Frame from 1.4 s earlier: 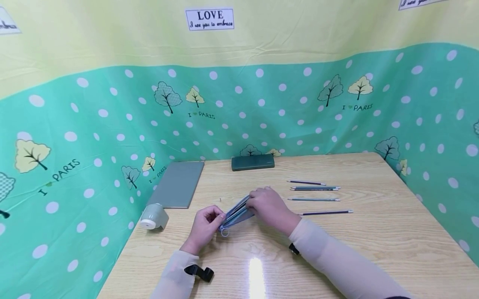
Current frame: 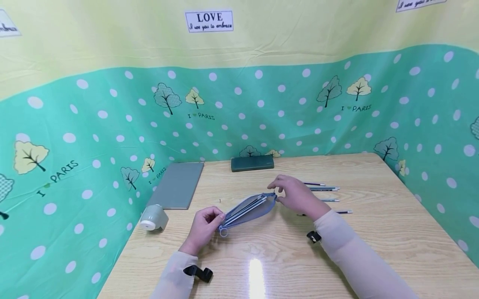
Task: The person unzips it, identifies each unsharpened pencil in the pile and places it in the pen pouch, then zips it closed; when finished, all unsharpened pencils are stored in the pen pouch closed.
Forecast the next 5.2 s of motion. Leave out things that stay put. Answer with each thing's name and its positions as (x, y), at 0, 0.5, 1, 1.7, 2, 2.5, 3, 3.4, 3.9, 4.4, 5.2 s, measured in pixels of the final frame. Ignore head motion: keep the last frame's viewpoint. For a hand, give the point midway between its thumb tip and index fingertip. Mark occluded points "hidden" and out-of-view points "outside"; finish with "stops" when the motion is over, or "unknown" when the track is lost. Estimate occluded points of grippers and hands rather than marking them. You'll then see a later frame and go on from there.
blue mesh zip pen pouch: (249, 210) (246, 213) (250, 205) (255, 206) (257, 205) (261, 201) (264, 196) (264, 196) (264, 196) (263, 197) (251, 201)
left hand: (220, 218) (219, 218) (217, 221) (230, 229) (235, 228) (243, 222) (254, 220) (256, 221) (255, 221) (252, 220) (212, 197)
right hand: (271, 196) (270, 199) (274, 190) (275, 190) (275, 191) (271, 206) (266, 223) (262, 226) (262, 228) (266, 216) (293, 196)

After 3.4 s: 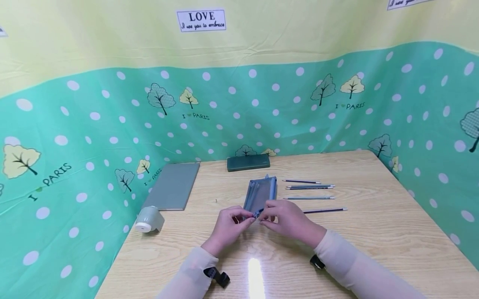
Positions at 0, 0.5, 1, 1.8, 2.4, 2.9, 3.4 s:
blue mesh zip pen pouch: (260, 195) (260, 195) (258, 197) (246, 201) (250, 203) (250, 209) (250, 215)
left hand: (252, 220) (251, 220) (248, 220) (207, 198) (212, 200) (212, 212) (213, 227)
right hand: (258, 225) (258, 227) (261, 215) (288, 194) (284, 203) (284, 213) (285, 226)

